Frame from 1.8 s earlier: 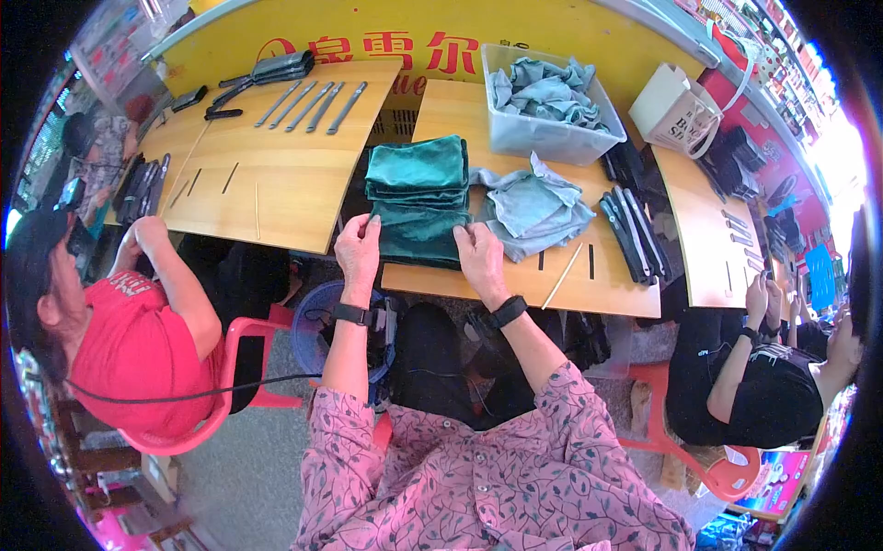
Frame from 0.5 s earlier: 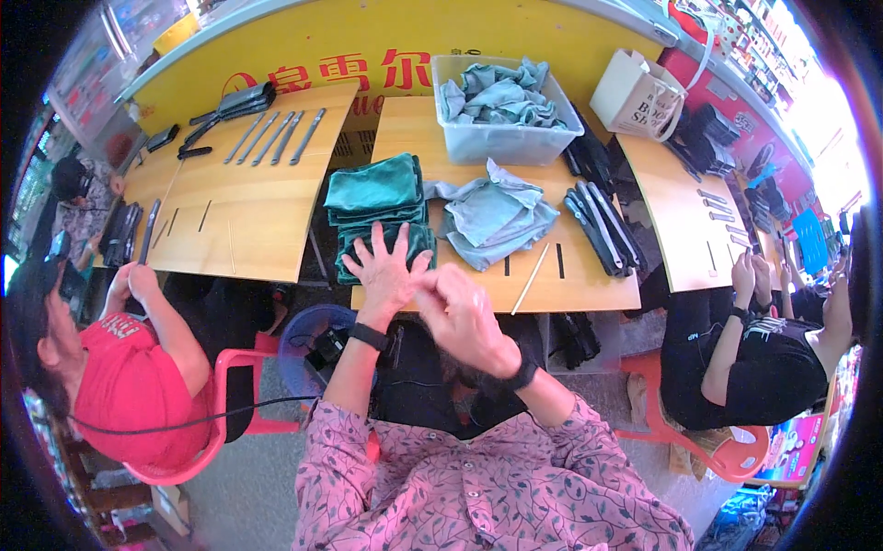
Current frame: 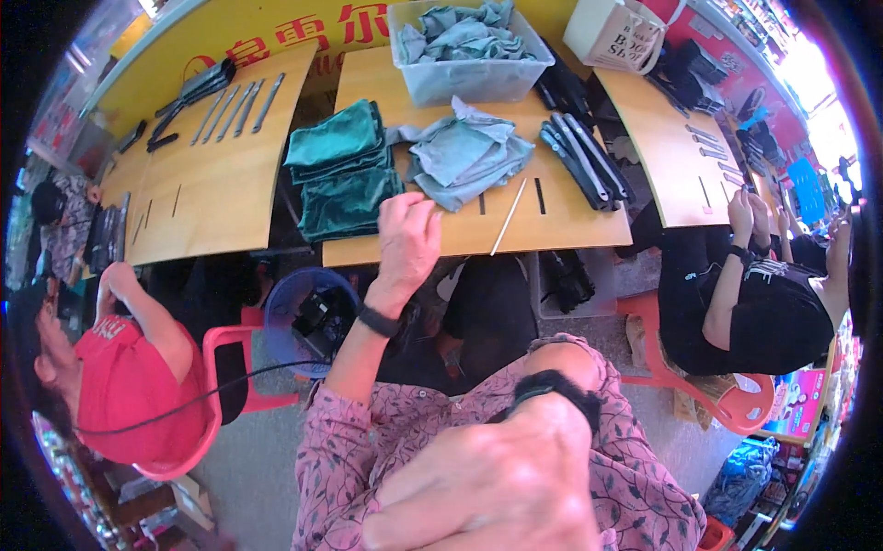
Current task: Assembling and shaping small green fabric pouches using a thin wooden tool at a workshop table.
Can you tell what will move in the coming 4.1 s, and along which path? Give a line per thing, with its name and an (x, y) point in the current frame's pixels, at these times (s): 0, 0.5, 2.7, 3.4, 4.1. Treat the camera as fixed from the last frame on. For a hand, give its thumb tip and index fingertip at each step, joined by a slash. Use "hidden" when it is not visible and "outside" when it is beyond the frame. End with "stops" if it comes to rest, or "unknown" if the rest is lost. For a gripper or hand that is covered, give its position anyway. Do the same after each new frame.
green velvet pouch with pale grey-blue reverse side: (455, 154) (459, 157) (455, 270) (421, 256) (443, 258)
left hand: (433, 218)/(426, 201) (438, 184)/(441, 169) (415, 250)/(414, 237) (427, 254)/(423, 246) (458, 279)/(449, 277)
right hand: outside (520, 550)/outside (482, 226)/(471, 231) (462, 263)/(460, 263) (462, 267)/(458, 269)

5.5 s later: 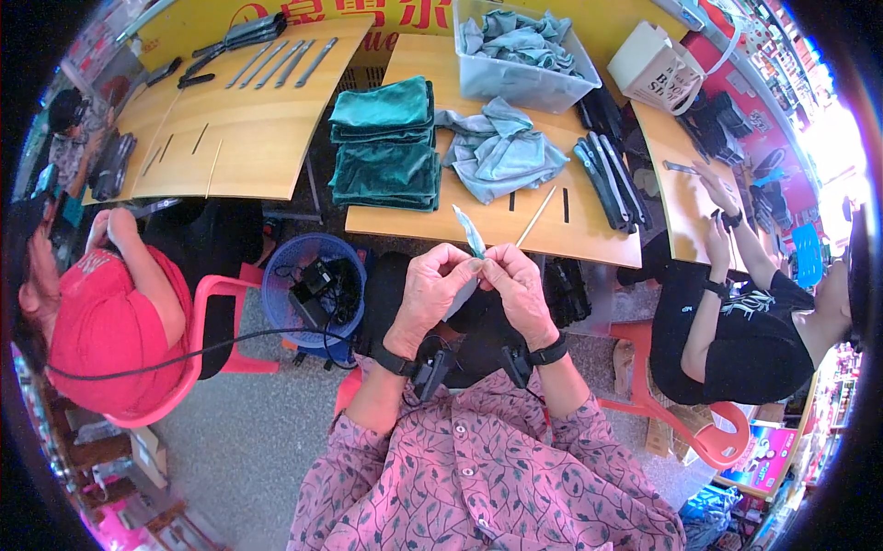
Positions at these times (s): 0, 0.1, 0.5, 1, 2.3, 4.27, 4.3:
left hand: (477, 261)/(473, 266) (473, 258)/(470, 266) (463, 258)/(455, 259) (461, 263)/(458, 251) (453, 243)/(448, 236) (460, 238)/(460, 225) (461, 239)/(461, 225)
right hand: (485, 259)/(483, 262) (487, 260)/(484, 262) (478, 271)/(481, 270) (474, 272)/(477, 273) (461, 271)/(467, 269) (491, 246)/(492, 239) (488, 247)/(489, 239)

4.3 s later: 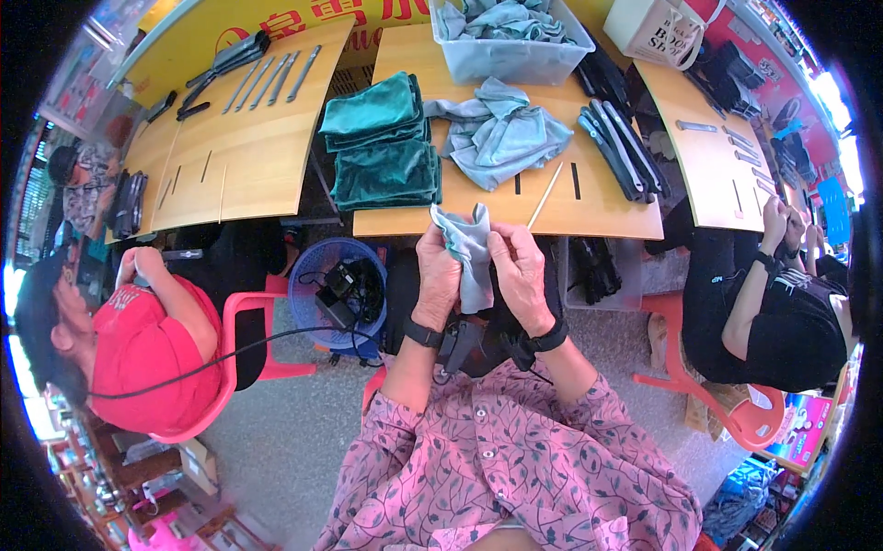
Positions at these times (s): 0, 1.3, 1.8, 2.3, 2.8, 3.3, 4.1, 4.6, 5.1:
green velvet pouch with pale grey-blue reverse side: (470, 253) (475, 244) (488, 260) (504, 279) (483, 256) (497, 263) (501, 267) (507, 261) (507, 280)
left hand: (468, 231)/(466, 217) (488, 245)/(489, 234) (499, 266)/(495, 273) (508, 279)/(502, 306) (506, 268)/(511, 271) (521, 296)/(523, 281) (511, 274)/(503, 251) (494, 284)/(490, 275) (487, 278)/(484, 270)
right hand: (495, 237)/(495, 229) (500, 235)/(503, 238) (496, 239)/(494, 243) (479, 255)/(480, 258) (512, 243)/(506, 236) (529, 230)/(527, 237) (515, 229)/(517, 234) (520, 222)/(518, 232) (515, 221)/(515, 227)

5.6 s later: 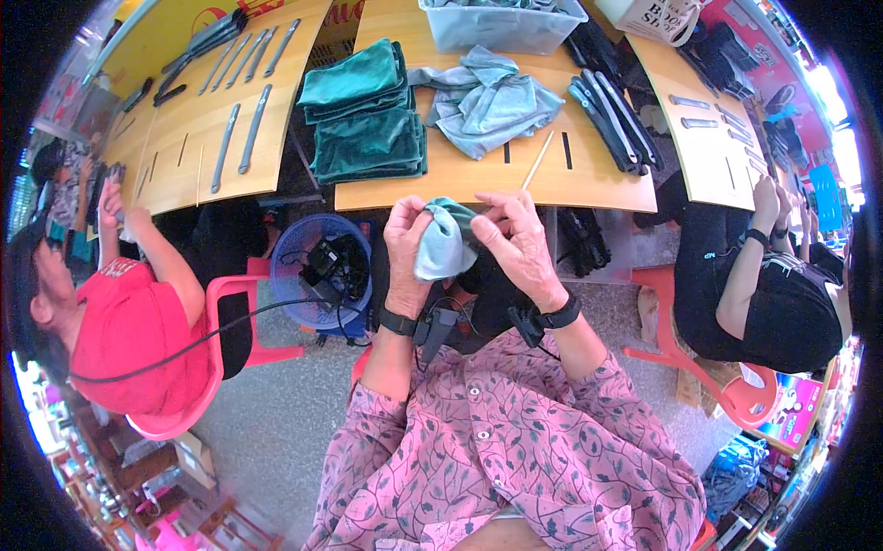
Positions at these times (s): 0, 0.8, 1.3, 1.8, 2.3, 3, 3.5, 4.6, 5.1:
green velvet pouch with pale grey-blue reverse side: (447, 238) (471, 211) (489, 220) (480, 221) (464, 234) (452, 225) (456, 229) (495, 260) (478, 226)
left hand: (432, 211)/(427, 207) (485, 253)/(492, 246) (478, 231)/(475, 216) (456, 221)/(450, 220) (449, 213)/(447, 201) (446, 220)/(435, 201) (450, 220)/(439, 203) (485, 260)/(493, 249) (456, 227)/(467, 221)
right hand: (481, 215)/(481, 200) (508, 194)/(498, 208) (494, 213)/(481, 218) (505, 206)/(492, 213) (460, 264)/(457, 250) (464, 241)/(471, 217) (464, 239)/(467, 233) (484, 205)/(482, 209) (496, 208)/(493, 196)

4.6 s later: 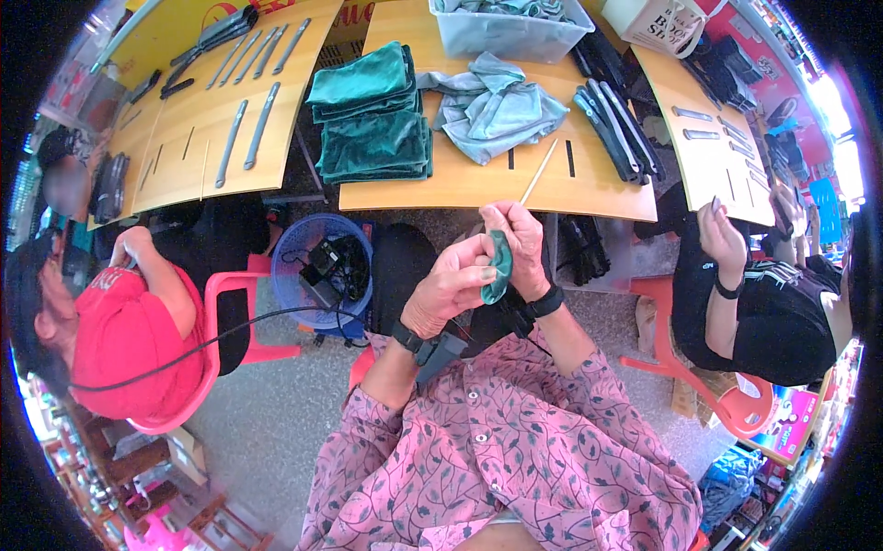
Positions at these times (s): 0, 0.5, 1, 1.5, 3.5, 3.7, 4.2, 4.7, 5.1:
green velvet pouch with pale grey-blue reverse side: (497, 264) (481, 230) (467, 217) (469, 217) (493, 240) (499, 244) (503, 243) (481, 231) (465, 233)
left hand: (488, 263)/(496, 253) (460, 230)/(471, 225) (471, 234)/(465, 224) (487, 240)/(479, 226) (467, 213)/(466, 222) (473, 220)/(472, 226) (485, 260)/(486, 240) (448, 238)/(443, 208) (460, 241)/(454, 209)
right hand: (488, 210)/(486, 214) (500, 213)/(497, 201) (484, 239)/(488, 228) (499, 229)/(504, 228) (526, 222)/(526, 230) (535, 214)/(533, 222) (545, 208)/(543, 209) (522, 224)/(524, 206) (485, 249)/(484, 235)

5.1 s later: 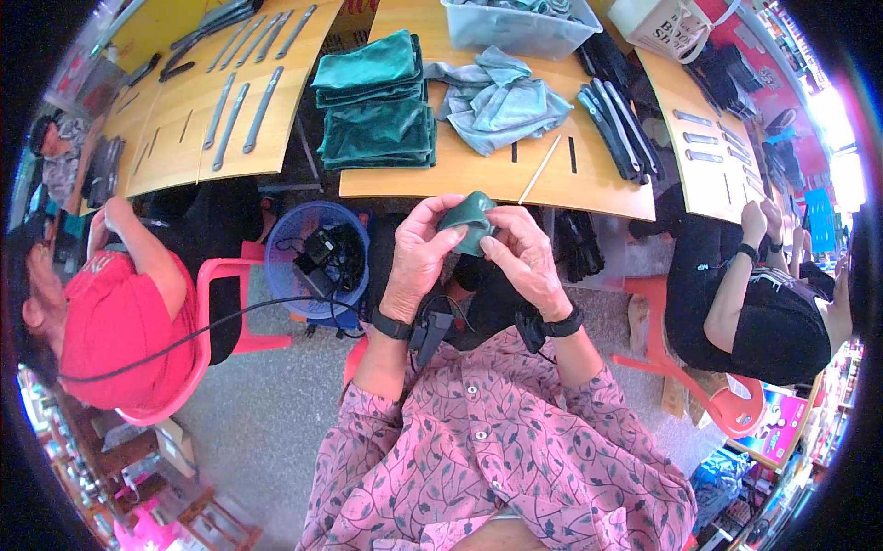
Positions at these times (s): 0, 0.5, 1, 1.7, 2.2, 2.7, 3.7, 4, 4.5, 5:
green velvet pouch with pale grey-blue reverse side: (469, 222) (477, 236) (480, 239) (475, 237) (481, 245) (475, 259) (471, 239) (479, 232) (493, 248) (466, 233)
left hand: (463, 230)/(459, 198) (469, 231)/(470, 212) (475, 231)/(465, 214) (474, 237)/(466, 229) (477, 239)/(475, 243) (463, 224)/(465, 227) (469, 223)/(473, 223) (479, 228)/(478, 226) (479, 241)/(482, 221) (470, 229)/(455, 223)
right hand: (488, 239)/(488, 225) (491, 236)/(496, 240) (498, 224)/(493, 229) (491, 232)/(486, 229) (498, 225)/(495, 232) (494, 219)/(485, 222) (494, 215)/(490, 205) (495, 220)/(500, 198) (525, 192)/(520, 202) (486, 233)/(496, 223)

